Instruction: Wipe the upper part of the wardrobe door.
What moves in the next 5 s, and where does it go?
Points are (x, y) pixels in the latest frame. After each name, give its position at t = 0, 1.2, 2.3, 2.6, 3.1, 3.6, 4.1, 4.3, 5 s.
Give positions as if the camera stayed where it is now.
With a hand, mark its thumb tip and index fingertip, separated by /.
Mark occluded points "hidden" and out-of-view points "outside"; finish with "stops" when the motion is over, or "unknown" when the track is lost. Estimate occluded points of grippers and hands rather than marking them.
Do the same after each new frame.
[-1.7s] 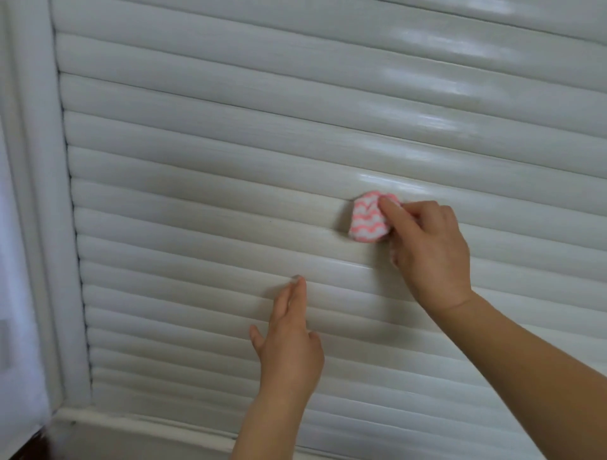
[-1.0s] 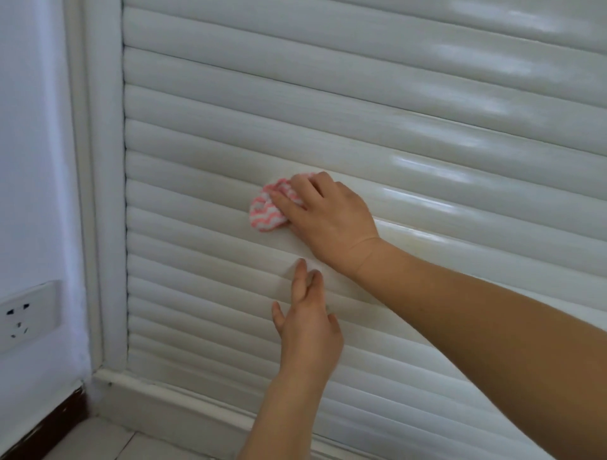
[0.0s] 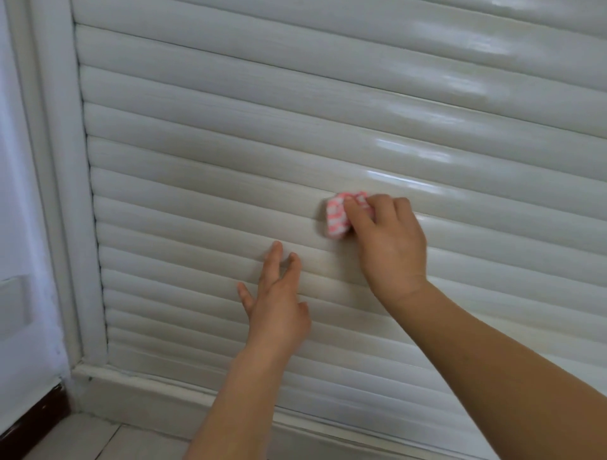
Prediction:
pink and white zigzag cloth: (343, 212) (350, 231) (257, 285) (234, 225) (200, 249) (164, 252) (164, 274) (136, 266) (151, 278)
left hand: (298, 298)/(290, 247) (263, 293)/(269, 238) (215, 294)/(223, 237) (206, 306)/(211, 249) (186, 304)/(185, 254) (175, 306)/(143, 264) (169, 321)/(131, 286) (169, 318)/(129, 286) (159, 326)/(121, 315)
right hand: (361, 222)/(352, 203) (357, 238)/(358, 221) (277, 275)/(266, 264) (258, 228)/(244, 208) (214, 243)/(207, 238) (181, 242)/(175, 235) (177, 262)/(170, 256) (158, 264)/(149, 253) (172, 289)/(158, 280)

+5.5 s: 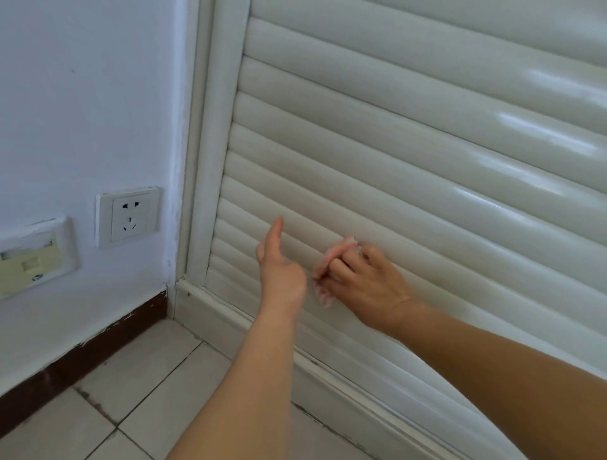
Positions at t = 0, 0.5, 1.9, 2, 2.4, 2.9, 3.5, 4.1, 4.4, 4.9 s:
pink and white zigzag cloth: (331, 267) (413, 264) (492, 287) (522, 293) (383, 225) (492, 262) (331, 205) (392, 284) (465, 323) (396, 285)
left hand: (285, 276)/(279, 217) (341, 282)/(365, 227) (350, 291)/(371, 229) (349, 293)/(372, 229) (360, 290)/(377, 229) (345, 294)/(369, 229) (323, 275)/(326, 230) (318, 280)/(316, 226) (334, 292)/(362, 232) (337, 296)/(367, 234)
right hand: (344, 280)/(331, 274) (413, 318)/(414, 260) (508, 295)/(499, 283) (536, 304)/(531, 288) (394, 241)/(398, 226) (514, 266)/(507, 255) (355, 206)/(350, 205) (421, 316)/(406, 285) (486, 334)/(474, 324) (414, 276)/(410, 276)

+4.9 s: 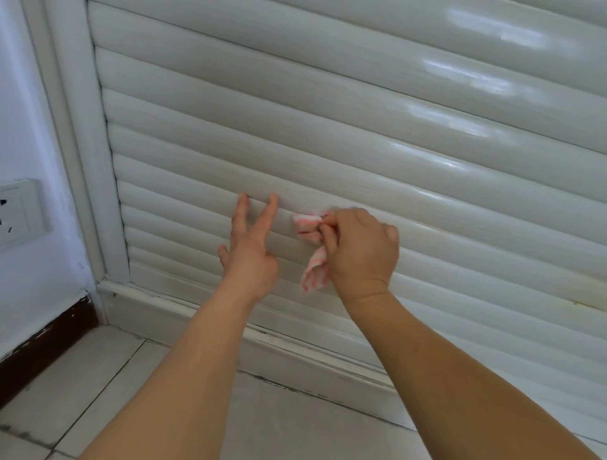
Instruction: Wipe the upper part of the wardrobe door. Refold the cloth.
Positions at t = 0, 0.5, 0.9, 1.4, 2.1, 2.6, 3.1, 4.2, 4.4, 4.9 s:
pink and white zigzag cloth: (312, 237) (401, 257) (347, 257) (313, 258) (326, 276) (304, 262) (233, 226) (449, 291) (445, 294) (403, 293)
left hand: (259, 260)/(274, 191) (256, 259)/(275, 192) (246, 261)/(261, 202) (242, 259)/(255, 201) (234, 258)/(248, 192) (215, 253)/(240, 197) (197, 245)/(209, 189) (422, 259)/(413, 269) (398, 260)/(403, 259) (384, 250)/(392, 252)
right hand: (326, 225)/(326, 226) (419, 244)/(419, 233) (367, 253)/(364, 241) (325, 257)/(314, 251) (327, 278)/(328, 282) (314, 258)/(307, 257) (230, 274)/(219, 255) (443, 290)/(408, 275) (475, 271)/(430, 273) (460, 281)/(429, 290)

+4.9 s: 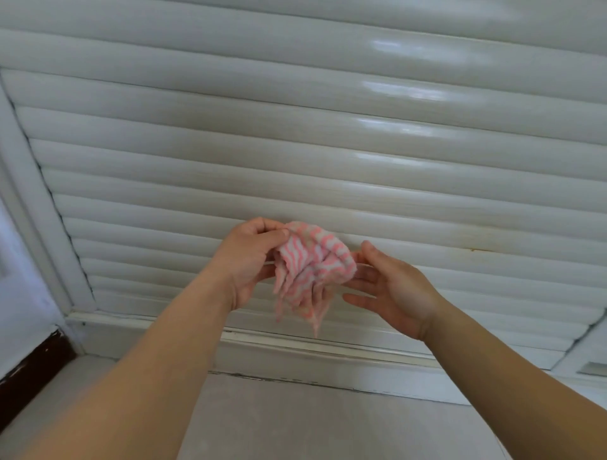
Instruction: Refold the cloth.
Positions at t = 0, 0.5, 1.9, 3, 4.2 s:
pink and white zigzag cloth: (311, 266) (339, 283) (327, 284) (363, 294) (373, 280)
left hand: (289, 233)/(290, 233) (271, 242)/(273, 242) (327, 246)/(335, 257) (328, 255)/(329, 251) (366, 263)/(359, 252)
right hand: (356, 247)/(337, 260) (360, 272)/(350, 264) (355, 255)/(354, 262) (368, 257)/(355, 276) (380, 248)/(366, 251)

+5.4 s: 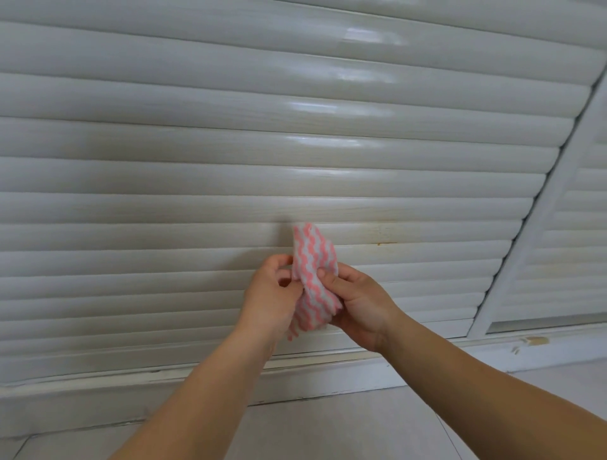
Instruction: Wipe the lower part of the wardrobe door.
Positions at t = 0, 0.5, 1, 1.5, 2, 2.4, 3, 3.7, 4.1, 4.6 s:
pink and white zigzag cloth: (314, 277) (311, 223) (387, 226) (409, 203) (313, 209) (438, 209) (267, 207) (363, 230) (437, 224) (395, 246)
left hand: (302, 278)/(302, 258) (260, 275)/(287, 218) (260, 276)/(284, 221) (272, 278)/(284, 221) (268, 279)/(284, 222) (271, 276)/(283, 221) (249, 266)/(258, 238) (255, 287)/(275, 225) (261, 287)/(275, 226) (281, 292)/(277, 229)
right hand: (314, 271)/(299, 270) (325, 226)/(315, 214) (408, 231)/(394, 224) (405, 210)/(404, 203) (324, 225)/(319, 207) (436, 211)/(437, 206) (274, 235)/(269, 213) (389, 241)/(375, 226) (434, 245)/(437, 229) (403, 247)/(387, 251)

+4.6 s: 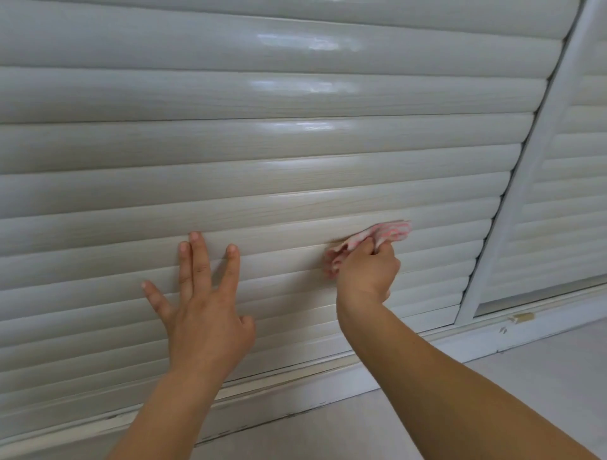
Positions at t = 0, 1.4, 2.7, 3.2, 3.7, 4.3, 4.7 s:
pink and white zigzag cloth: (368, 240) (397, 236) (311, 279) (352, 257) (377, 247) (396, 227) (413, 213)
left hand: (242, 311)/(229, 238) (235, 310)/(227, 236) (226, 312)/(226, 235) (269, 340)/(280, 268) (306, 309)/(302, 240) (323, 294)/(316, 229) (326, 294)/(317, 232)
right hand: (377, 241)/(361, 246) (395, 241)/(393, 233) (321, 274)/(309, 268) (370, 255)/(356, 243) (383, 239)/(379, 234) (397, 226)/(393, 233) (424, 212)/(430, 212)

